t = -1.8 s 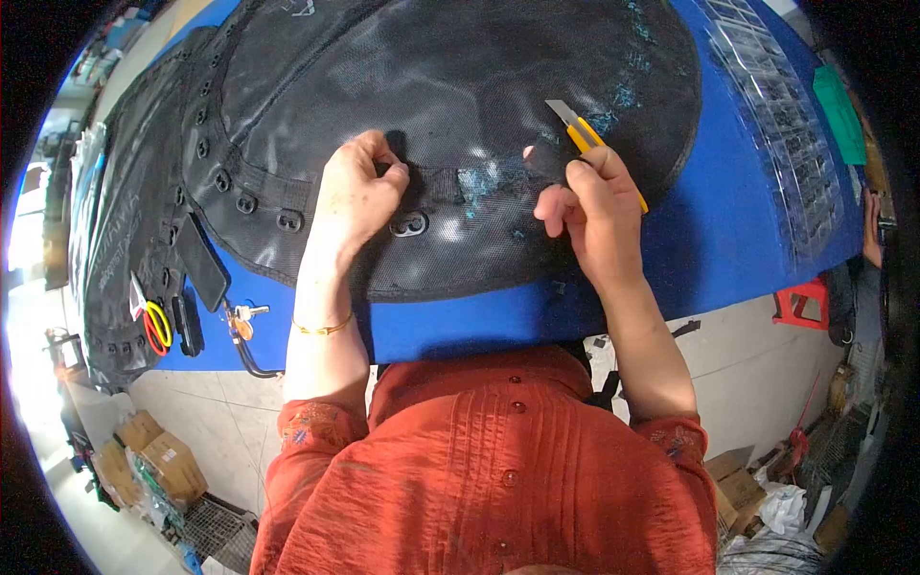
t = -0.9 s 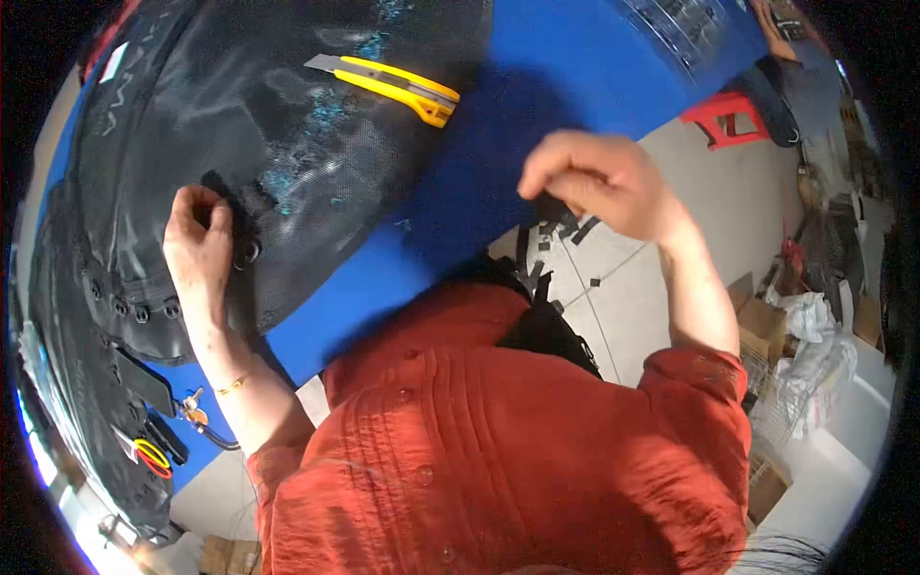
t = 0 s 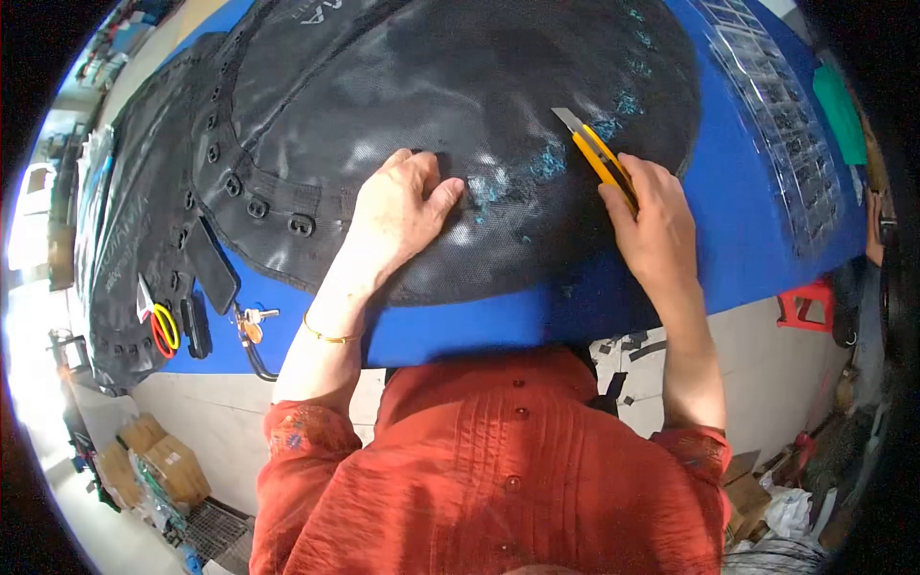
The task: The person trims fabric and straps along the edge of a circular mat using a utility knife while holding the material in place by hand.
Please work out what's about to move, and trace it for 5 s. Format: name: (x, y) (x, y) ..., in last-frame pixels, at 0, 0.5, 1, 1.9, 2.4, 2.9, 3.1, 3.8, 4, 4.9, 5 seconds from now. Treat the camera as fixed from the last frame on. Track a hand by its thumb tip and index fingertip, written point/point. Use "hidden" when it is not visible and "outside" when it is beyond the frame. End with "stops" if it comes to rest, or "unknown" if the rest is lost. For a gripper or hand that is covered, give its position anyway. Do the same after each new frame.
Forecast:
yellow utility knife: (599, 160) (557, 184) (515, 217) (510, 224) (521, 223) (509, 225) (512, 228) (527, 240) (518, 222) stops
right hand: (609, 188)/(626, 157) (554, 212)/(581, 185) (522, 244)/(513, 184) (518, 252)/(505, 193) (526, 251)/(517, 189) (519, 252)/(504, 194) (521, 252)/(505, 195) (542, 264)/(520, 207) (532, 245)/(512, 194) (525, 236)/(503, 192) (529, 235)/(505, 191)

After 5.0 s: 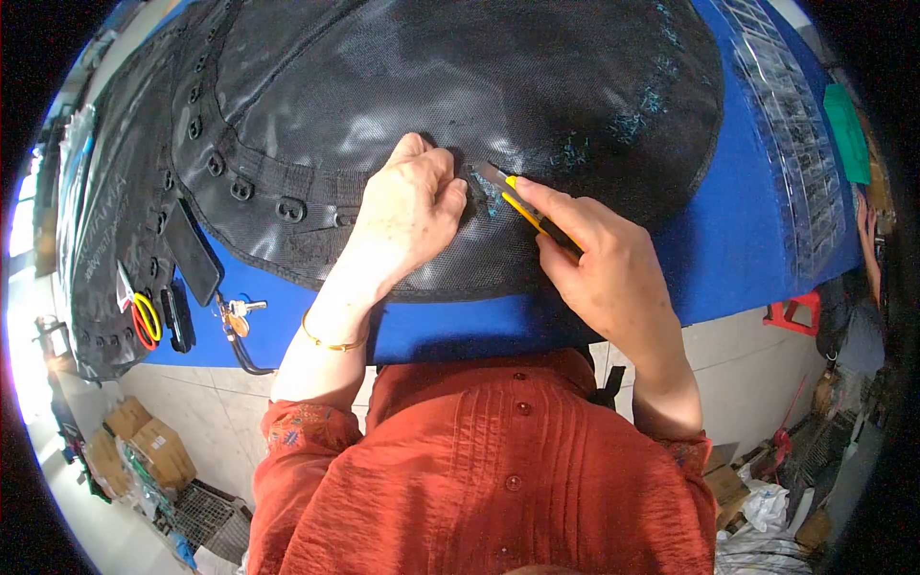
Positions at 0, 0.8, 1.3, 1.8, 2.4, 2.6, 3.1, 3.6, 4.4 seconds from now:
yellow utility knife: (532, 214) (550, 248) (540, 220) (535, 213) (534, 214) (536, 213) (552, 239) (559, 234) (535, 210)
right hand: (548, 235)/(529, 186) (566, 270)/(546, 225) (556, 241)/(534, 191) (549, 232)/(524, 183) (548, 232)/(523, 186) (554, 230)/(528, 186) (570, 258)/(544, 216) (572, 253)/(550, 207) (549, 227)/(525, 180)

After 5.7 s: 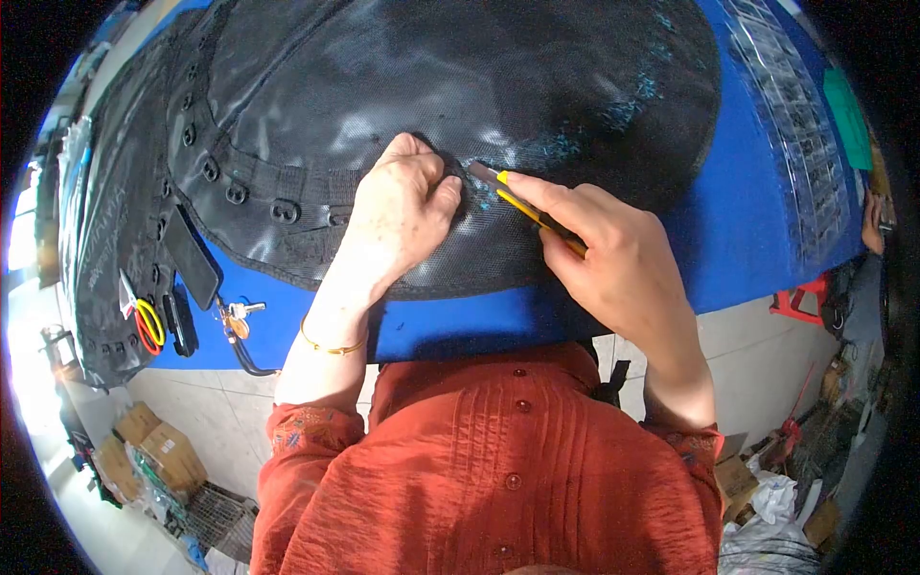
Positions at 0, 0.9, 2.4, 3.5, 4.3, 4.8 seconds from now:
yellow utility knife: (533, 208) (546, 235) (524, 207) (542, 236) (517, 195) (518, 201)
right hand: (552, 229)/(521, 185) (563, 251)/(535, 209) (543, 227)/(513, 182) (562, 258)/(535, 211) (530, 220)/(512, 171) (533, 221)/(510, 180)

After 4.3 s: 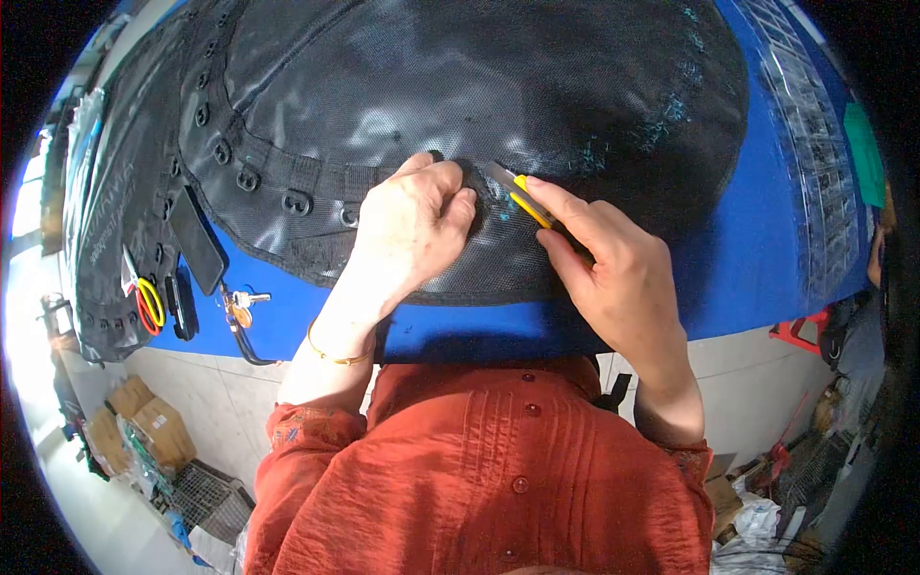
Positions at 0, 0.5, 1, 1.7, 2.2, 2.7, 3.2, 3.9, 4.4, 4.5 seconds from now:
yellow utility knife: (540, 210) (541, 217) (557, 246) (546, 219) (538, 214) (545, 225) (556, 252) (533, 211) stops
right hand: (551, 236)/(539, 185) (554, 238)/(535, 195) (569, 264)/(552, 224) (560, 240)/(545, 198) (550, 230)/(531, 190) (556, 242)/(539, 202) (567, 270)/(552, 233) (546, 228)/(533, 187) (546, 229)/(532, 192) (548, 232)/(533, 195)

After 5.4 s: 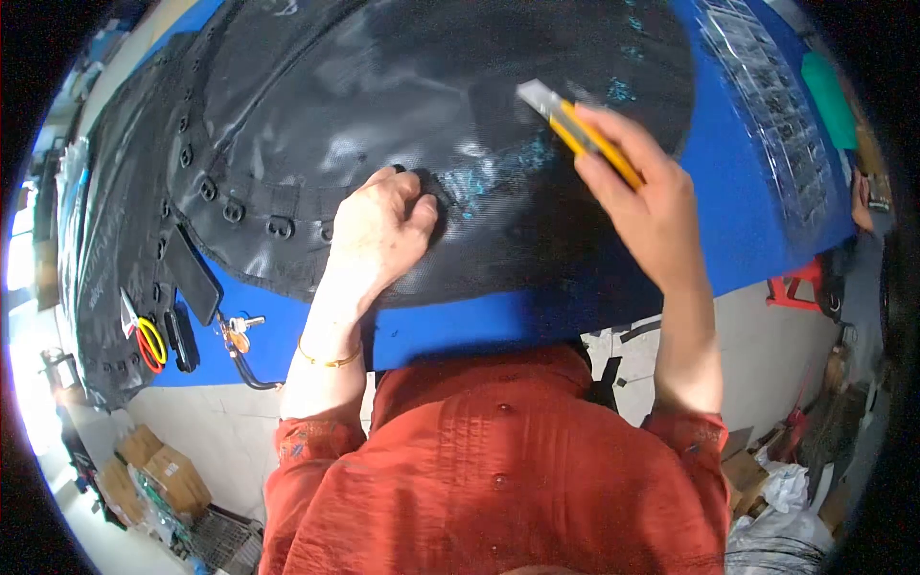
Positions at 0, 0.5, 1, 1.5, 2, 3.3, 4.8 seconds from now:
yellow utility knife: (582, 135) (581, 61) (596, 51) (611, 54) (549, 148) (560, 140) (556, 168)
left hand: (431, 201)/(408, 205) (430, 197)/(406, 202) (383, 163)/(377, 155) (477, 155)/(438, 148) (456, 172)/(438, 180) stops
right hand: (586, 159)/(586, 114) (573, 66)/(572, 51) (593, 52)/(588, 39) (612, 55)/(609, 44) (566, 163)/(529, 126) (563, 139)/(554, 113) (515, 163)/(522, 144)

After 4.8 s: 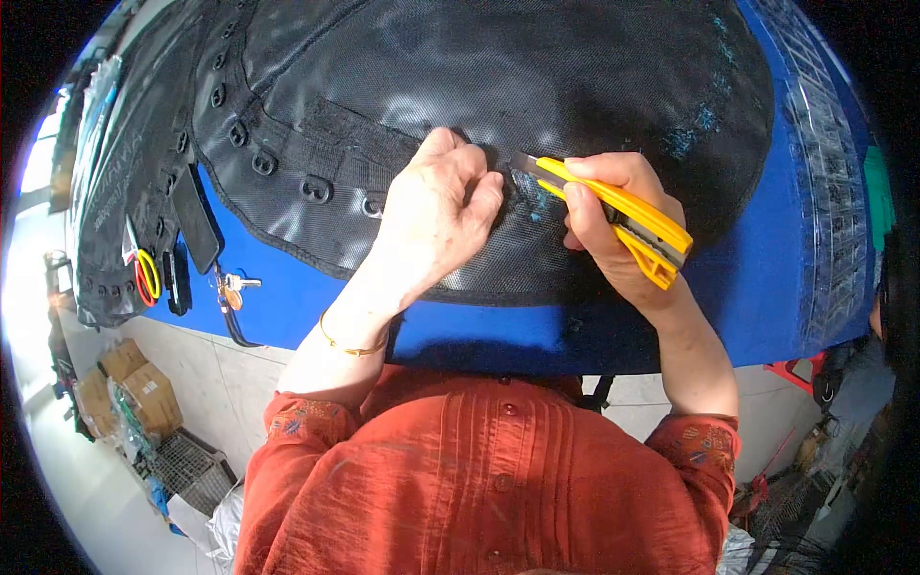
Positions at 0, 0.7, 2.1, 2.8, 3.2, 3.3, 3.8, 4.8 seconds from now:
yellow utility knife: (608, 210) (617, 208) (621, 199) (614, 211) (611, 216) (611, 213) (616, 212) (626, 205)
right hand: (565, 191)/(578, 172) (577, 191)/(586, 181) (580, 184)/(581, 167) (570, 189)/(574, 167) (568, 194)/(576, 180) (568, 195)/(577, 182) (577, 197)/(584, 189) (587, 190)/(587, 177)

